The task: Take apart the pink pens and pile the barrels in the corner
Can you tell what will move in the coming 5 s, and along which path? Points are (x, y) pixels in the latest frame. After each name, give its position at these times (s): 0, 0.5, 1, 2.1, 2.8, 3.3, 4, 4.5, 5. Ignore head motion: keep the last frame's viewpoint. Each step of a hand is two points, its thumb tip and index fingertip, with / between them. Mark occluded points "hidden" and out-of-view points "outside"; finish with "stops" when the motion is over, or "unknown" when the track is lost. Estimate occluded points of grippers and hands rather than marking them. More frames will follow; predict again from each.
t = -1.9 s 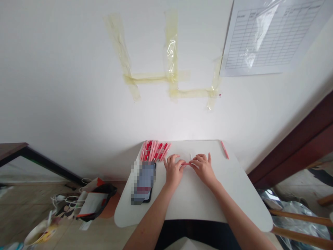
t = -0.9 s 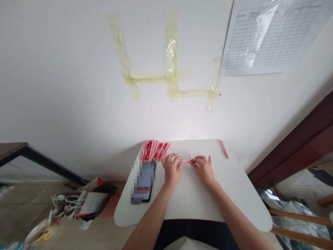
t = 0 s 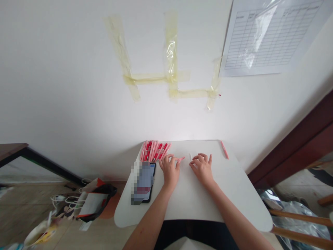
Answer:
pink pen barrel: (180, 160) (181, 162) (181, 162) (185, 164) stops
left hand: (178, 161)/(178, 161) (180, 162)/(178, 163) (180, 162)/(178, 164) (184, 169)/(182, 170) (182, 165)/(182, 163) (180, 165)/(182, 163) (189, 161)/(191, 161) (195, 163)/(195, 164) (195, 163)/(194, 163)
right hand: (192, 163)/(191, 164) (191, 164)/(191, 165) (191, 163)/(191, 166) (197, 159)/(197, 161) (210, 158)/(209, 156) (208, 162)/(205, 158) stops

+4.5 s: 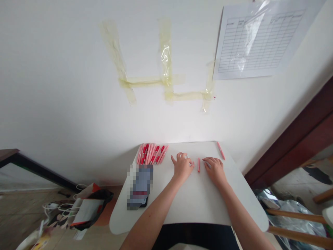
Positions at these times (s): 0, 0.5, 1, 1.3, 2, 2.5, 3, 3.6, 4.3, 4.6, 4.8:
left hand: (193, 165)/(192, 166) (192, 165)/(191, 165) (186, 165)/(185, 165) (187, 166)/(186, 167) (187, 171)/(187, 170) (185, 168)/(187, 169) (180, 169)/(182, 171) (180, 172)/(182, 172) (184, 172)/(185, 173) stops
right hand: (206, 163)/(202, 161) (206, 163)/(202, 161) (206, 163)/(203, 161) (206, 161)/(203, 158) (187, 161)/(191, 162) (191, 160)/(192, 158) (188, 160)/(191, 157) (189, 158)/(190, 159) (194, 155)/(193, 157) stops

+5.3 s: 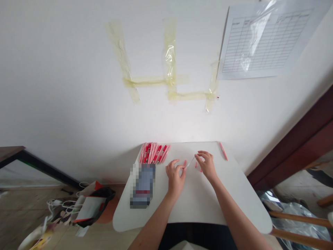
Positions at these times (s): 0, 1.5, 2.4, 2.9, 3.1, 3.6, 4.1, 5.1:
left hand: (184, 169)/(185, 169) (186, 182)/(187, 179) (184, 175)/(187, 175) (184, 169)/(185, 169) (184, 170)/(185, 169) (184, 169)/(186, 170) (183, 169)/(186, 169) (180, 168)/(182, 166)
right hand: (195, 155)/(195, 157) (200, 158)/(201, 164) (203, 157)/(204, 161) (201, 158)/(200, 161) (200, 159)/(199, 162) (197, 163)/(197, 161) (195, 166)/(192, 166) (200, 162)/(196, 162)

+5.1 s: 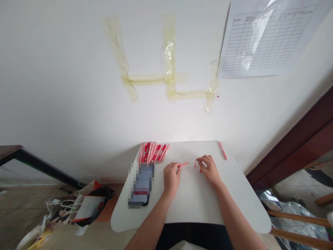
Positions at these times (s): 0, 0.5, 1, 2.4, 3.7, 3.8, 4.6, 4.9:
white ink refill: (194, 162) (193, 162) (195, 161) (193, 163) (179, 157) stops
left hand: (179, 168)/(181, 166) (178, 167)/(180, 165) (177, 167)/(179, 164) (181, 167)/(183, 165) (176, 168)/(176, 169) (176, 168)/(176, 170) (179, 169)/(176, 168) (182, 170)/(180, 167)
right hand: (199, 162)/(196, 161) (200, 162)/(196, 161) (200, 162)/(197, 162) (194, 164)/(191, 157) (202, 160)/(200, 156) (202, 160)/(200, 157) (199, 164)/(197, 160) (199, 163)/(198, 162)

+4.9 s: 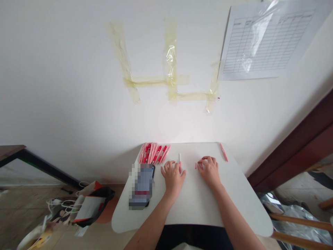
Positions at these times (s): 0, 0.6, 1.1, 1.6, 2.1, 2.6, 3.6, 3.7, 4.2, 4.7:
pink pen barrel: (181, 167) hidden hidden hidden (191, 169) stops
white ink refill: (180, 158) (185, 156) (189, 156) (188, 158) stops
small pink pen tip: (196, 167) (195, 167) (196, 165) (195, 164) (190, 165) stops
left hand: (183, 171)/(181, 168) (196, 168)/(193, 168) (195, 165)/(194, 167) (194, 164)/(193, 166) (190, 166)/(190, 166) (190, 167)/(190, 169) (190, 169)/(190, 170) (190, 168)/(190, 171) (189, 168)/(190, 169) (187, 166)/(188, 166)

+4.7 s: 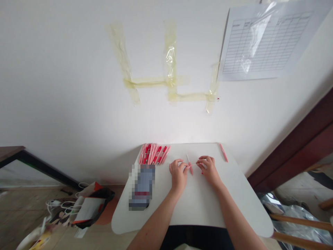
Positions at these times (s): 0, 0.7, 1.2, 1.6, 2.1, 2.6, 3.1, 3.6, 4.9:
pink pen cap: (202, 168) (202, 168) (202, 168) (202, 168) (202, 168) (202, 168) (201, 165) (197, 163) (195, 164)
right hand: (198, 164)/(196, 164) (198, 163)/(196, 164) (198, 163)/(197, 163) (199, 163)/(196, 164) (196, 165)/(194, 166) (207, 163)/(199, 159) (205, 165)/(201, 163) (202, 164)/(198, 161) (194, 167)/(192, 164)

